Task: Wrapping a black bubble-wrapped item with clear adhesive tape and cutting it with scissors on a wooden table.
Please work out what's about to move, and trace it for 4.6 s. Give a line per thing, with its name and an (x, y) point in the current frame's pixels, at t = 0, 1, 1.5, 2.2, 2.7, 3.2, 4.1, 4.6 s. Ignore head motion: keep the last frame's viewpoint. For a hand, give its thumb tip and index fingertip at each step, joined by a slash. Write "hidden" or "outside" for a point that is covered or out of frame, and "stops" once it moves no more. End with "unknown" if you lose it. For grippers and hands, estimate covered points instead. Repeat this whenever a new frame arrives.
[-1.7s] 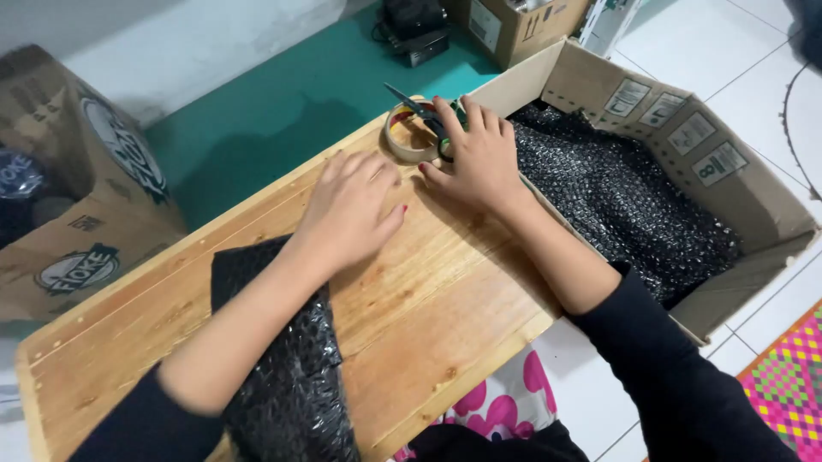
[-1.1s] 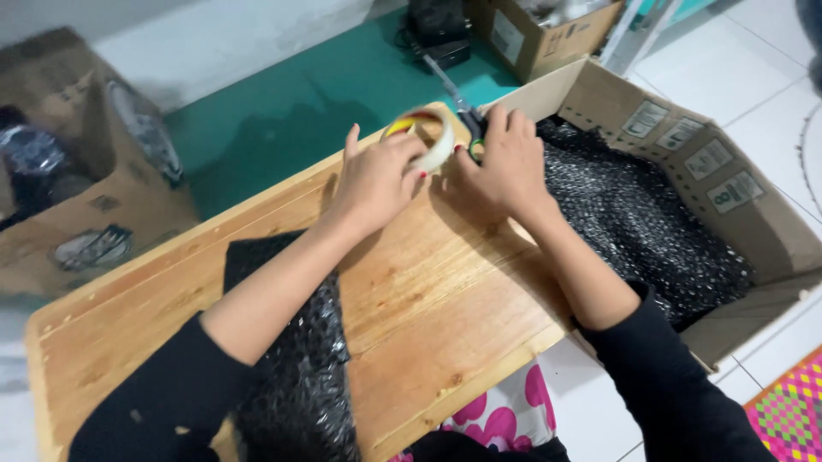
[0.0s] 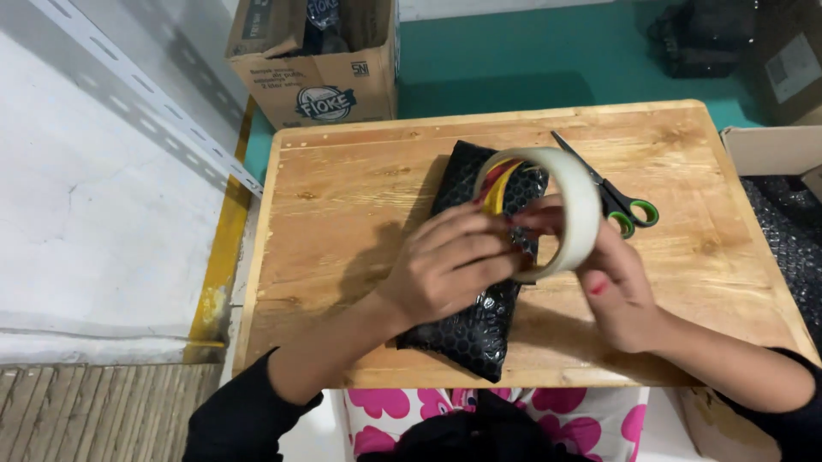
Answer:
roll of clear adhesive tape: (538, 213) (477, 212) (474, 227) (468, 225) (472, 229) (462, 222) (470, 228) (479, 229)
left hand: (511, 269)/(518, 266) (457, 259)/(447, 172) (479, 271)/(474, 190) (469, 261)/(463, 173) (473, 255)/(473, 183) (442, 226)/(455, 177) (463, 250)/(463, 184) (496, 274)/(487, 207)
right hand: (582, 275)/(541, 205) (498, 279)/(490, 287) (494, 279)/(500, 292) (493, 270)/(488, 284) (501, 277)/(481, 287) (494, 267)/(468, 278) (499, 277)/(482, 293) (502, 276)/(507, 285)

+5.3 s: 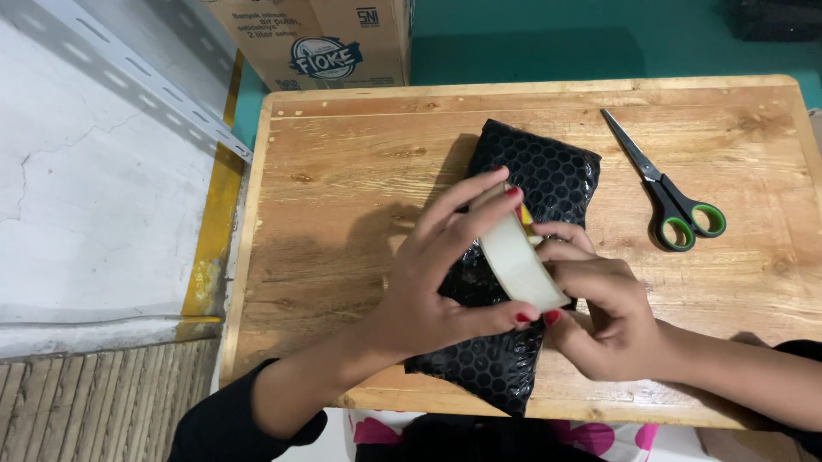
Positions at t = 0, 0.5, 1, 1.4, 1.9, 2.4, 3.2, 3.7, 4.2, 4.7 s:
roll of clear adhesive tape: (518, 254) (520, 260) (521, 263) (514, 261) (513, 261) (521, 257) (543, 274) (531, 335) (536, 351) (540, 354)
left hand: (531, 314)/(518, 202) (522, 292)/(510, 196) (510, 277)/(509, 197) (492, 256)/(502, 192) (479, 247)/(503, 192) (495, 254)/(499, 194) (551, 334)/(557, 258) (531, 363)/(529, 310) (533, 389)/(531, 339) (530, 396)/(528, 340)
right hand: (542, 308)/(544, 317) (547, 310)/(517, 315) (550, 316)/(507, 299) (542, 315)/(510, 312) (535, 330)/(500, 301) (540, 309)/(537, 311) (568, 314)/(529, 280) (551, 369)/(561, 355) (555, 398)/(607, 385) (557, 403)/(607, 385)

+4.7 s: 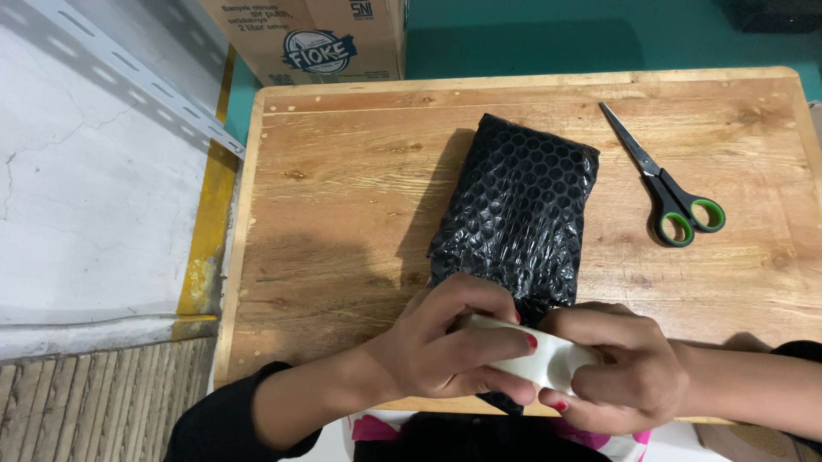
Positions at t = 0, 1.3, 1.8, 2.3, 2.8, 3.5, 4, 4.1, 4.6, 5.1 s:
roll of clear adhesive tape: (537, 355) (525, 352) (528, 355) (519, 357) (519, 373) (527, 362) (532, 353) (541, 341) (561, 376) (567, 376)
left hand: (527, 399)/(525, 341) (520, 386)/(531, 331) (521, 391)/(529, 337) (530, 386)/(525, 348) (533, 400)/(528, 376) (530, 392)/(528, 367) (530, 390)/(499, 359) (502, 376)/(534, 337) (513, 378)/(523, 378) (526, 367)/(510, 371)
right hand: (555, 405)/(605, 385) (565, 394)/(564, 369) (558, 402)/(585, 373) (558, 393)/(566, 365) (554, 409)/(570, 381) (561, 398)/(587, 363) (564, 387)/(588, 346) (584, 364)/(593, 320) (587, 391)/(561, 304) (584, 383)/(555, 280)

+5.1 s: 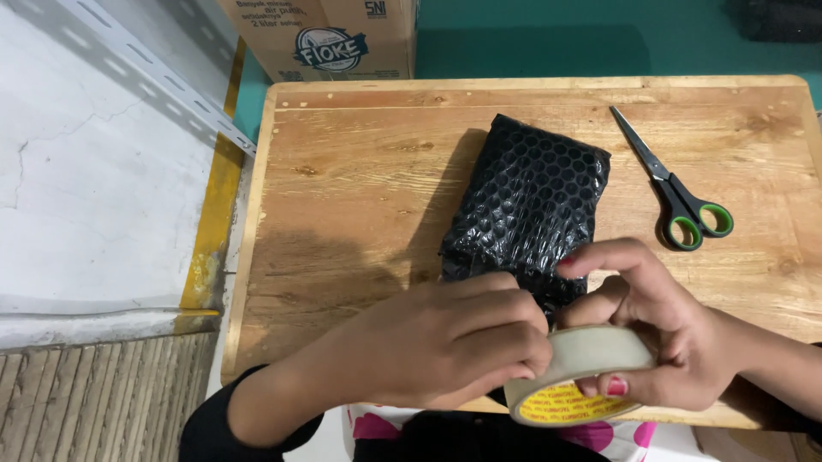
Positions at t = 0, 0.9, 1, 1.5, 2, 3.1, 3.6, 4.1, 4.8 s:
roll of clear adhesive tape: (579, 373) (547, 288) (544, 274) (558, 170) (575, 176) (597, 197) (641, 291) (662, 289) (686, 238)
left hand: (540, 364)/(524, 367) (534, 280)/(511, 270) (531, 264)/(491, 269) (565, 149)/(553, 146) (533, 141)/(583, 131) (544, 175)/(567, 173) (596, 273)/(626, 277) (623, 290)/(605, 315) (512, 187)/(505, 191)
right hand: (594, 381)/(567, 279) (580, 278)/(580, 209) (575, 262)/(581, 192) (588, 139)/(623, 97) (608, 168)/(653, 97) (641, 169)/(666, 78) (701, 301)/(739, 160) (713, 305)/(756, 155) (773, 223)/outside

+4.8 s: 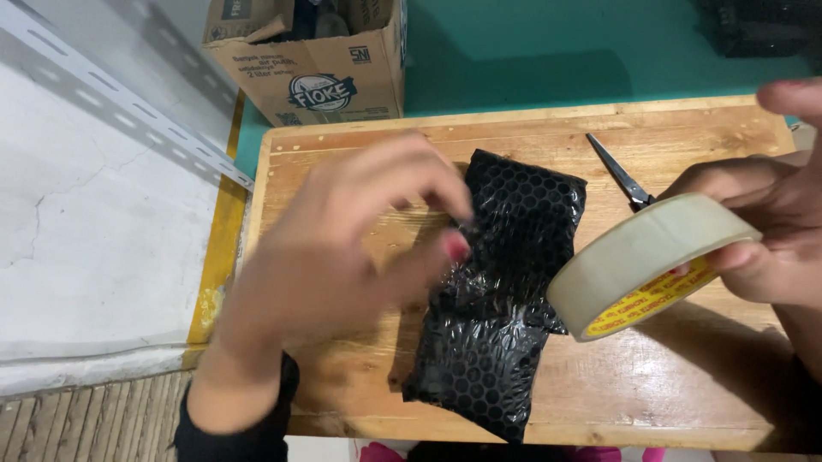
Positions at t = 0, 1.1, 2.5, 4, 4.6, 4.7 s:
roll of clear adhesive tape: (651, 266) (669, 264) (622, 339) (614, 368) (643, 400) (643, 389)
left hand: (465, 236)/(467, 235) (377, 181)/(368, 180) (593, 449)/(614, 368) (549, 364)/(571, 365) (580, 380)/(581, 395) (592, 381)/(599, 394)
right hand: (728, 250)/(763, 95) (751, 248)/(685, 246) (692, 335)/(705, 199) (654, 367)/(651, 223) (693, 389)/(692, 212) (703, 381)/(711, 201)

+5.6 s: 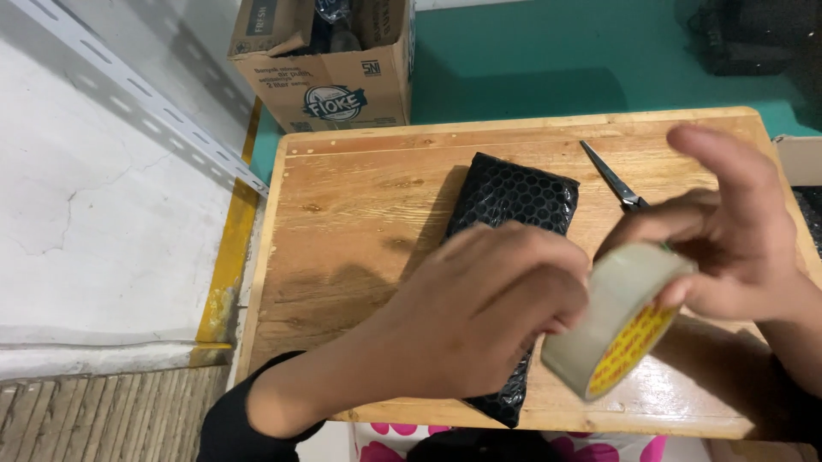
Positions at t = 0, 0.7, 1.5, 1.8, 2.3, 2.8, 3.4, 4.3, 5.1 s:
roll of clear adhesive tape: (618, 320) (606, 273) (587, 295) (579, 284) (575, 279) (634, 300) (619, 302) (616, 287) (606, 248)
left hand: (555, 299)/(564, 315) (527, 267)/(540, 268) (536, 276)/(523, 239) (531, 278)/(534, 271) (577, 332)/(571, 184) (624, 342)/(723, 207) (628, 326)/(724, 219) (618, 292)/(711, 174) (606, 250)/(695, 111)
right hand: (675, 299)/(683, 139) (655, 233)/(651, 94) (617, 238)/(574, 129) (607, 229)/(558, 132) (588, 239)/(586, 242) (664, 322)/(658, 259) (620, 354)/(610, 353) (624, 313)/(608, 325) (604, 291)/(579, 274)

